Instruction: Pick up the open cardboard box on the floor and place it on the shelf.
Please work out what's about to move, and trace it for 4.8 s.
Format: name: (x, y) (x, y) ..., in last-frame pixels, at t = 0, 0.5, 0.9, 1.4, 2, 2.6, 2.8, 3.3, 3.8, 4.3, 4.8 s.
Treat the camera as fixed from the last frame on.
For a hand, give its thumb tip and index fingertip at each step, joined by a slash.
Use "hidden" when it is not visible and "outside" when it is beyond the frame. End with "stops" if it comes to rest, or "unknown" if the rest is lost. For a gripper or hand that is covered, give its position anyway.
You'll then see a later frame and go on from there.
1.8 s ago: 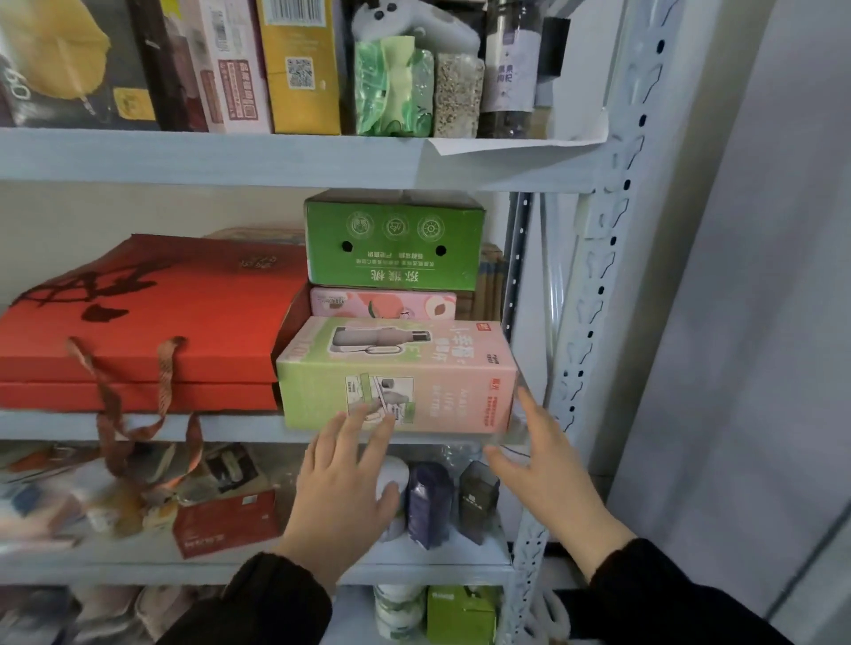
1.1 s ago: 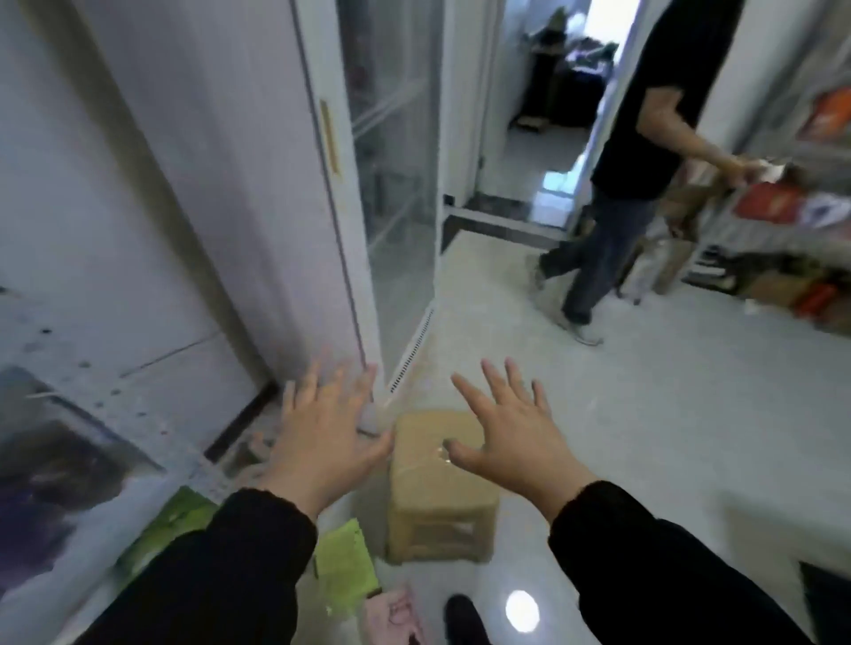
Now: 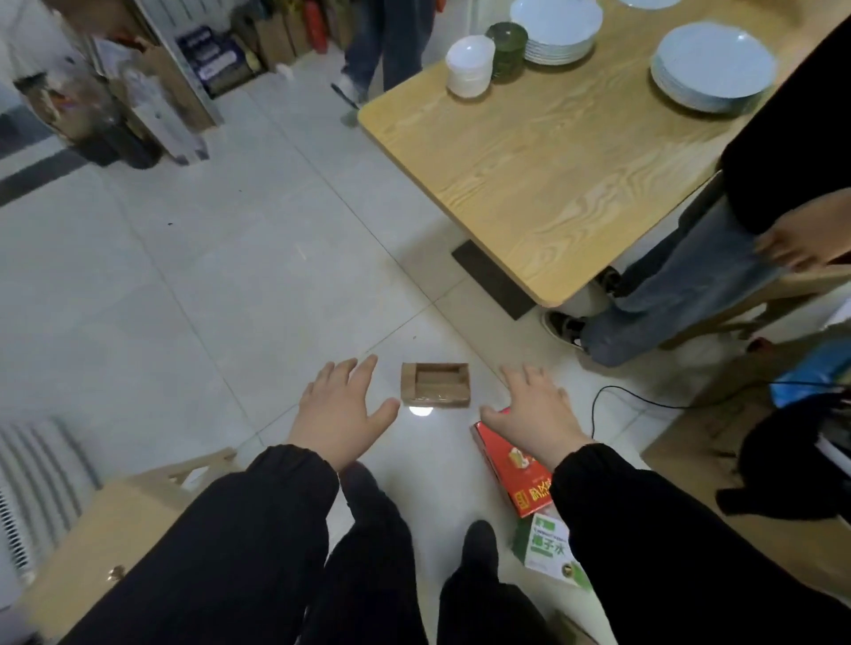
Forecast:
open oblong cardboard box: (436, 384) (436, 384) (436, 384) (390, 355) outside hidden hidden hidden hidden hidden hidden
left hand: (393, 395)/(370, 353) (376, 371)/(365, 349) (402, 391)/(387, 379) (359, 365)/(363, 359) outside unknown
right hand: (485, 403)/(501, 365) (433, 395)/(445, 376) (448, 379)/(471, 372) (420, 342)/(425, 348) outside/(20, 251) unknown

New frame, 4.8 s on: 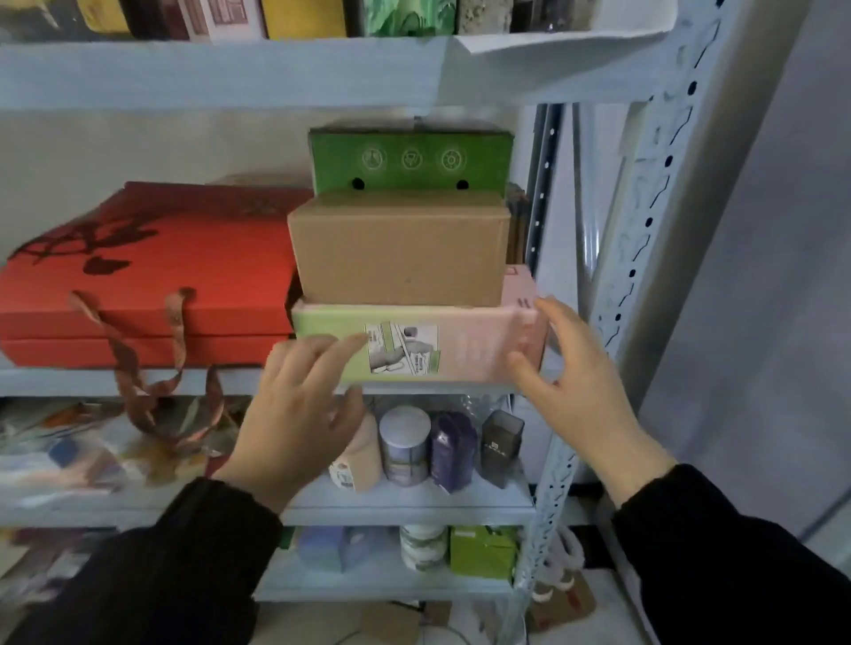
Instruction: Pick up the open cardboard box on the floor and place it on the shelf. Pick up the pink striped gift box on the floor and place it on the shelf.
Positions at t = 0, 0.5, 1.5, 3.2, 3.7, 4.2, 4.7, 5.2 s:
pink striped gift box: outside outside outside (264, 544) (91, 474) outside (178, 192) (222, 178)
left hand: (349, 384)/(352, 333) (434, 613)/(424, 535) outside outside/(24, 513) unknown
right hand: (508, 350)/(527, 297) outside/(540, 566) outside outside/(336, 572) (50, 618)/(168, 442) (65, 311)/(55, 207) (219, 201)/(265, 152) (223, 215)/(264, 157)

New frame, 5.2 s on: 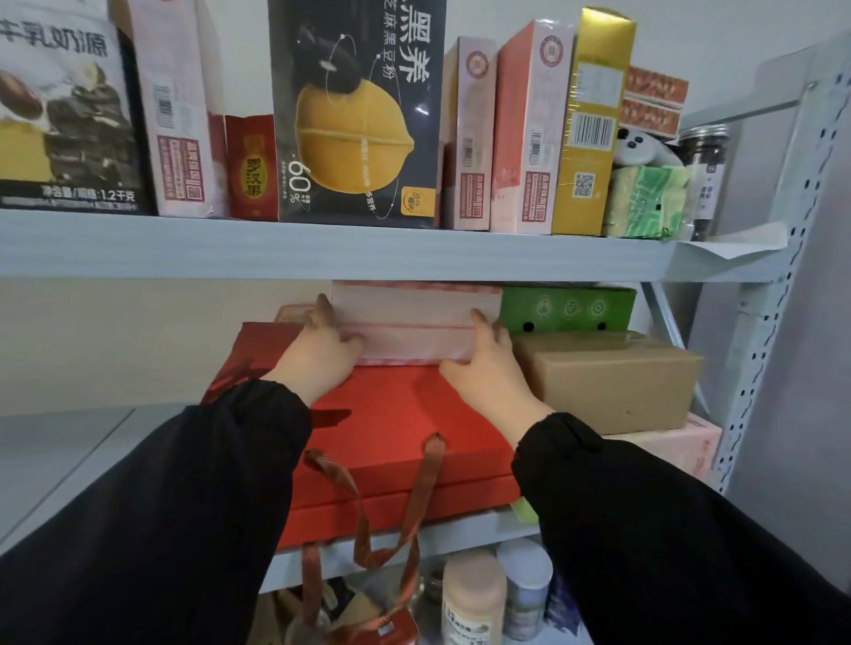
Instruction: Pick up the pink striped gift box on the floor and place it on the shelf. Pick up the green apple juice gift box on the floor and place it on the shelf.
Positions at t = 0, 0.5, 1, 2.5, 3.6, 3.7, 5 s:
left hand: (351, 337)/(319, 297) (426, 452)/(400, 399) outside outside unknown
right hand: (448, 361)/(475, 308) (447, 458)/(451, 396) outside outside unknown

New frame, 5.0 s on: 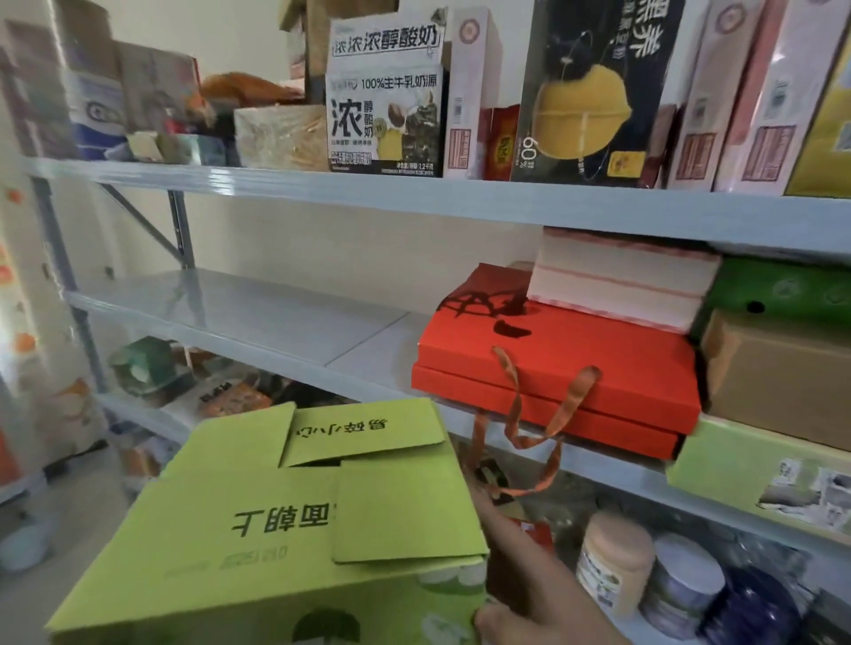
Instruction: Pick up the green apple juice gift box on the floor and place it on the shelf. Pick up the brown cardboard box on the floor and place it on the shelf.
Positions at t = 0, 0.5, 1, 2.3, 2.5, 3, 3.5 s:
green apple juice gift box: hidden (249, 389) (334, 301) hidden hidden hidden hidden

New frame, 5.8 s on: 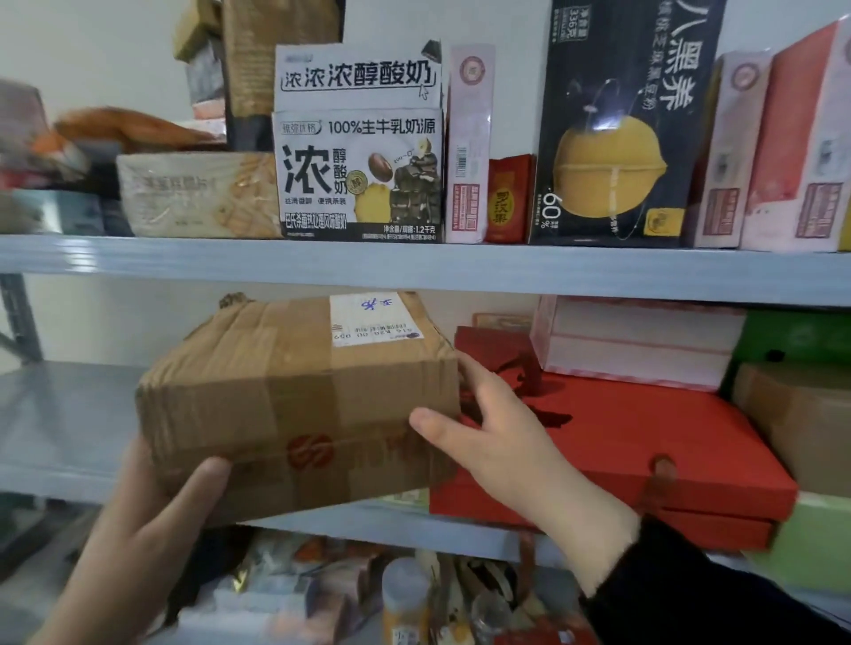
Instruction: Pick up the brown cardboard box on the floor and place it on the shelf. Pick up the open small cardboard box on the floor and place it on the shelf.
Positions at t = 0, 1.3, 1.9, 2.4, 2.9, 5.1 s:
taped brown cardboard box with white label: (303, 403) (329, 347) stops
left hand: (219, 446)/(188, 396) (289, 419)/(258, 372) outside outside unknown
right hand: (413, 410)/(422, 347) (409, 424)/(439, 363) outside outside outside outside/(23, 551)

